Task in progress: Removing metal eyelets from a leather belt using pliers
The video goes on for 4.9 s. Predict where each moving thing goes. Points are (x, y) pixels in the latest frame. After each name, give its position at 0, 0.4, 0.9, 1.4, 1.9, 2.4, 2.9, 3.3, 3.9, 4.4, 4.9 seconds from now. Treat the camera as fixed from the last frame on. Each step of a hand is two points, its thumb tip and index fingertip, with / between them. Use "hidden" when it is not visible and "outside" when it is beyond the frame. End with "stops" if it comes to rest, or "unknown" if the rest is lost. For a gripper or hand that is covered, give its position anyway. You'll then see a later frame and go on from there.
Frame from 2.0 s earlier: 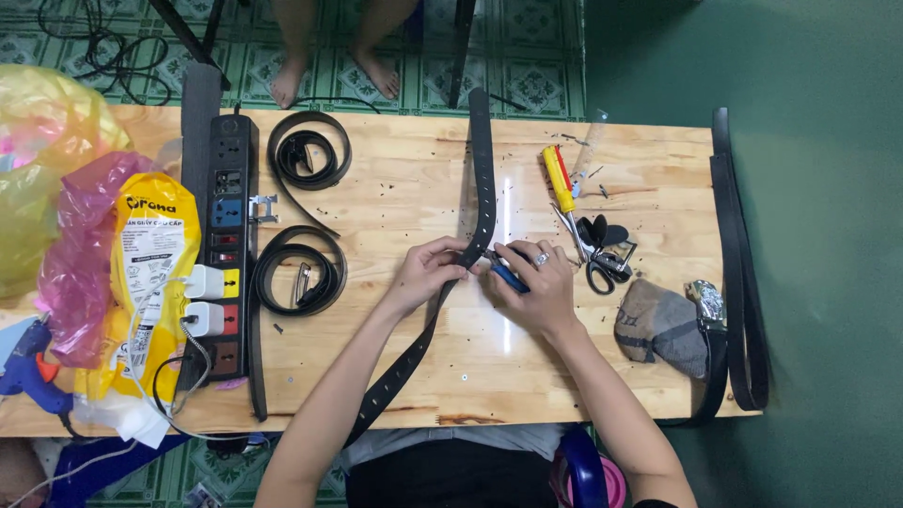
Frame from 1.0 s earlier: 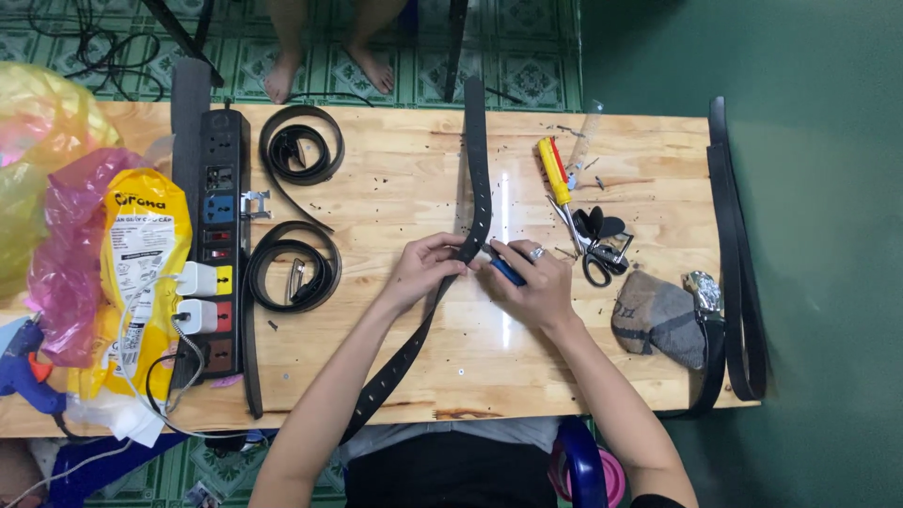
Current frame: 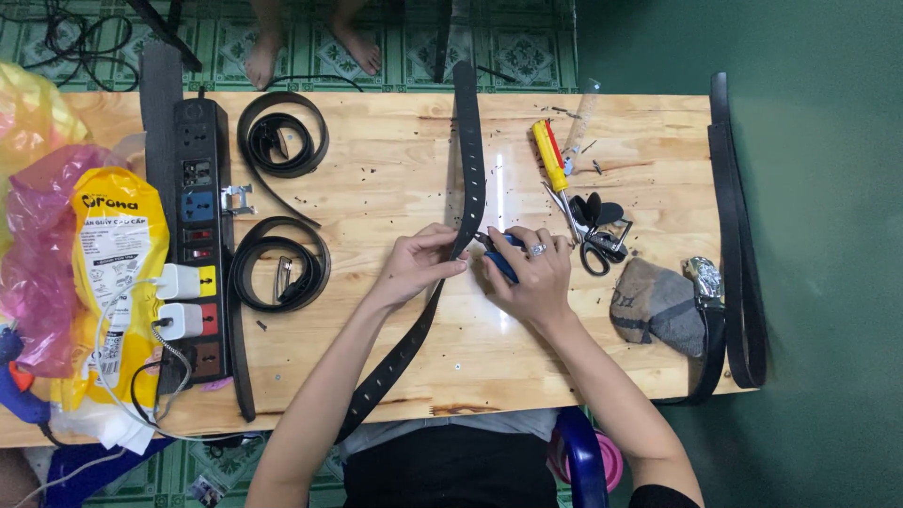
black perforated leather belt: (456, 251) (458, 252) (459, 255) (458, 253) (459, 254) (460, 251) (463, 247) (461, 246) (448, 249) (436, 247) (427, 242)
left hand: (469, 271)/(468, 233) (472, 281)/(462, 231) (473, 273)/(460, 231) (472, 274)/(461, 231) (475, 275)/(462, 233) (473, 264)/(461, 228) (475, 261)/(467, 231) (468, 255)/(466, 229) (446, 240)/(455, 228) (450, 240)/(445, 230) (432, 228)/(435, 235)

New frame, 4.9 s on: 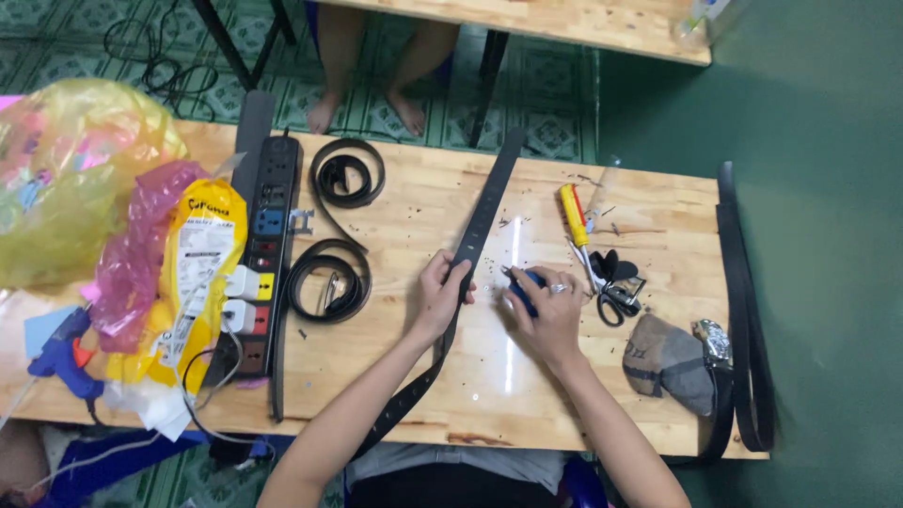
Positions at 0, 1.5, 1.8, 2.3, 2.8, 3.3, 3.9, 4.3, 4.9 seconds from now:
black perforated leather belt: (460, 274) (462, 275) (462, 274) (461, 277) (461, 283) (473, 276) (485, 279) stops
left hand: (466, 262)/(467, 268) (465, 264)/(470, 268) (467, 264)/(472, 269) (460, 259)/(470, 264) (464, 261)/(480, 251) (472, 269)/(489, 259) (480, 277)/(495, 267) (485, 278)/(499, 270) (485, 272)/(502, 271)

